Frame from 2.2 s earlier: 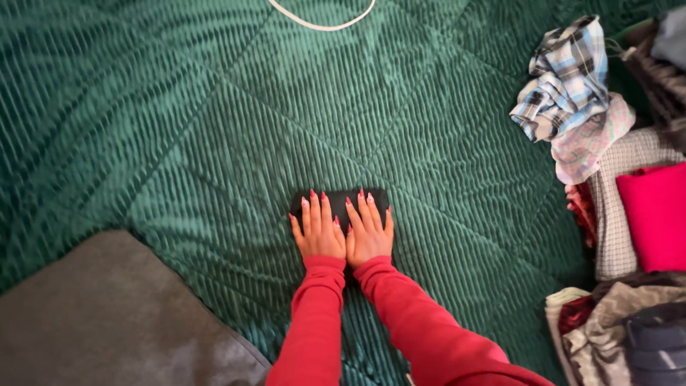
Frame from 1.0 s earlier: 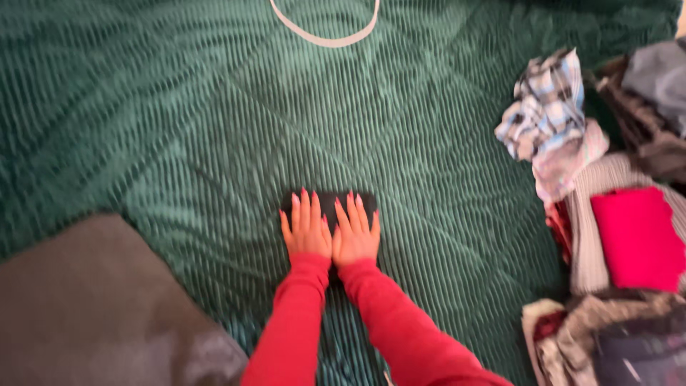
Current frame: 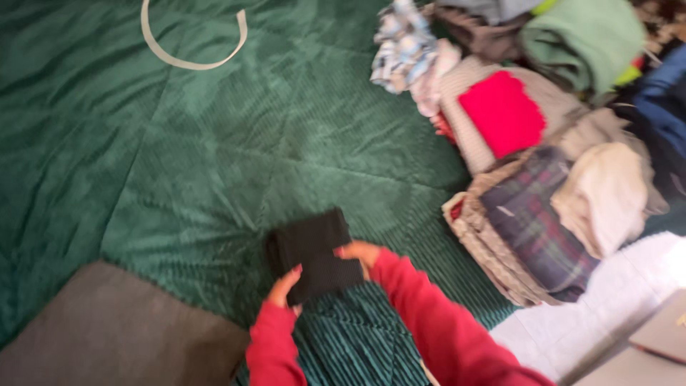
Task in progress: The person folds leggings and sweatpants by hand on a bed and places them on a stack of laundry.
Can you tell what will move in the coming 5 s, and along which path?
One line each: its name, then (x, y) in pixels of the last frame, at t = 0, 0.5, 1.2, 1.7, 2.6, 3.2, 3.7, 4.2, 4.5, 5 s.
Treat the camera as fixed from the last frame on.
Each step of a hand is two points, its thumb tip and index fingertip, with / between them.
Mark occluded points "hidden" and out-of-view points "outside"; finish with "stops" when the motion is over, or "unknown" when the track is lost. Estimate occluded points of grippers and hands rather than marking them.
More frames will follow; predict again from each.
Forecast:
folded black leggings: (314, 255) (423, 192) (637, 192) (568, 196) (587, 158) stops
gray sweatpants: (120, 335) (120, 335) (120, 335) (120, 335) (120, 335) (120, 335) (120, 335) (154, 329) (145, 362) (263, 323)
left hand: (296, 268)/(301, 264) (422, 207)/(415, 196) (662, 197)/(651, 170) (571, 212)/(551, 195) outside outside outside (191, 382)/(195, 377) outside outside
right hand: (341, 252)/(326, 245) (503, 207)/(477, 201) outside (635, 222)/(631, 220) (429, 370)/(418, 365) outside outside outside outside (320, 316)/(312, 298)

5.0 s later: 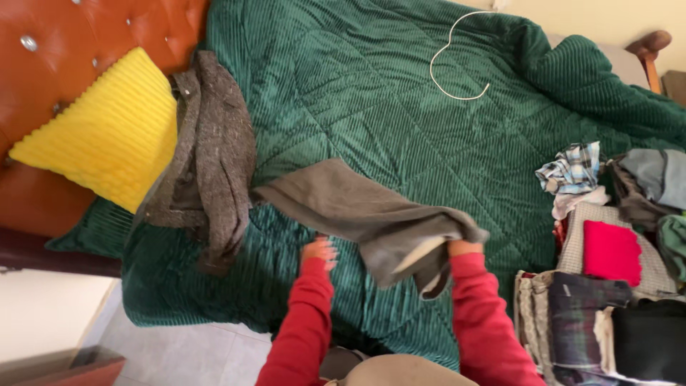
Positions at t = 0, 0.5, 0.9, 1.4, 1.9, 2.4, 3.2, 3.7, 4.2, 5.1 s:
gray sweatpants: (370, 217) (467, 258) (417, 261) (465, 279) (481, 316) (460, 274) (432, 286) (431, 303) (432, 305) (489, 309)
left hand: (318, 230)/(324, 235) (349, 238)/(357, 243) (380, 218)/(373, 215) (467, 317)/(495, 295) (542, 295)/(513, 241) (429, 207)/(436, 209) (376, 178)/(385, 169) (362, 225)/(393, 217) (352, 220)/(366, 220) (408, 203)/(411, 197)
right hand: (446, 214)/(449, 204) (567, 240)/(556, 235) (477, 285)/(466, 265) (497, 248)/(492, 245) (508, 286)/(506, 264) (592, 265)/(569, 239) (570, 300)/(618, 247) (582, 299)/(608, 249) (608, 312)/(621, 278) outside

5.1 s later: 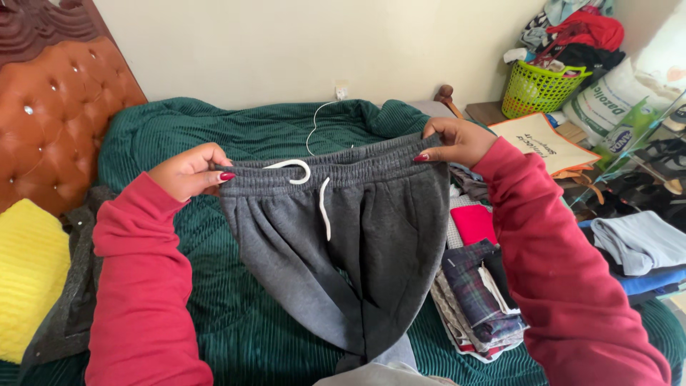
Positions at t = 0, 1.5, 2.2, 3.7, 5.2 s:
gray sweatpants: (343, 247) (350, 284) (343, 282) (319, 152) (332, 209)
left hand: (224, 174)/(227, 171) (310, 196)/(297, 190) (293, 192)/(276, 172) outside (280, 228)/(282, 219)
right hand: (424, 157)/(427, 149) (336, 203)/(337, 185) (356, 207)/(367, 174) (337, 36)/(332, 26) (344, 239)/(345, 232)

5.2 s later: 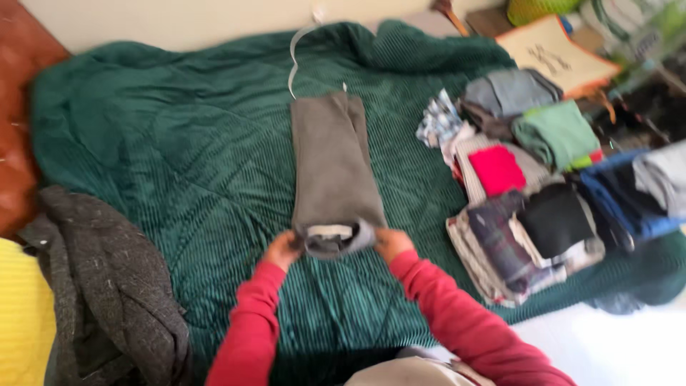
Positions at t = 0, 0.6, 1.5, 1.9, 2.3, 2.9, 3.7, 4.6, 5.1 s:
gray sweatpants: (334, 177) (336, 222) (334, 219) (334, 219) (334, 219) (334, 219) (328, 197) (330, 233) (331, 258)
left hand: (299, 239)/(297, 225) (319, 334)/(327, 317) (367, 350)/(369, 346) (346, 300)/(347, 297) (355, 262)/(355, 261) (330, 227)/(331, 225) (313, 211)/(327, 213) (288, 244)/(273, 238) (232, 296)/(232, 293)
right hand: (376, 243)/(375, 233) (393, 339)/(385, 329) (403, 359)/(402, 360) (382, 315)/(382, 320) (382, 279)/(379, 282) (374, 203)/(375, 198) (319, 126)/(323, 127) (354, 207)/(355, 197) (346, 254)/(354, 254)

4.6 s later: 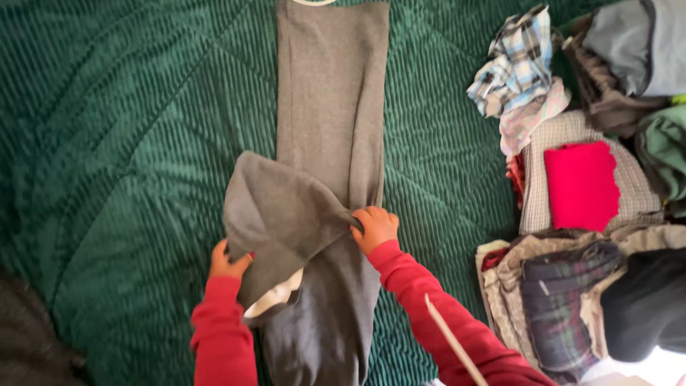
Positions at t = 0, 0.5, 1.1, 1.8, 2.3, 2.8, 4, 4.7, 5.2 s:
gray sweatpants: (316, 209) (313, 247) (305, 239) (307, 243) (311, 237) (323, 215) (327, 170) (325, 158) (333, 177)
left hand: (248, 254)/(228, 238) (146, 375)/(149, 362) (349, 297)/(337, 280) (372, 322)/(357, 318) (335, 280)/(327, 276) (289, 217)/(271, 217) (286, 104)/(274, 106) (279, 14)/(274, 11) (329, 85)/(323, 56)
right hand: (351, 230)/(355, 214) (327, 317)/(340, 312) (373, 244)/(377, 245) (385, 246)/(385, 253) (391, 242)/(392, 248) (388, 223)/(395, 230) (377, 86)/(371, 91) (391, 4)/(395, 12) (377, 64)/(381, 42)

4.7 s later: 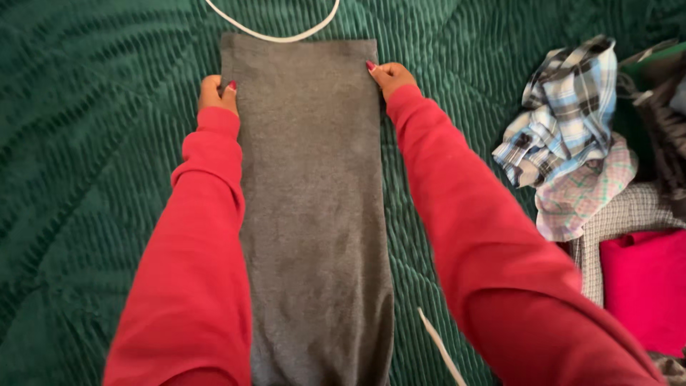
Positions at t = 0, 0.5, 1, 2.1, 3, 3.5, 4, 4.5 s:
gray sweatpants: (311, 220) (319, 246) (319, 246) (326, 302) outside outside outside (313, 377)
left hand: (232, 85)/(226, 81) (292, 184)/(280, 153) (303, 317)/(271, 297) outside unknown
right hand: (372, 65)/(377, 73) (354, 154)/(357, 127) (321, 336)/(322, 301) outside outside unknown

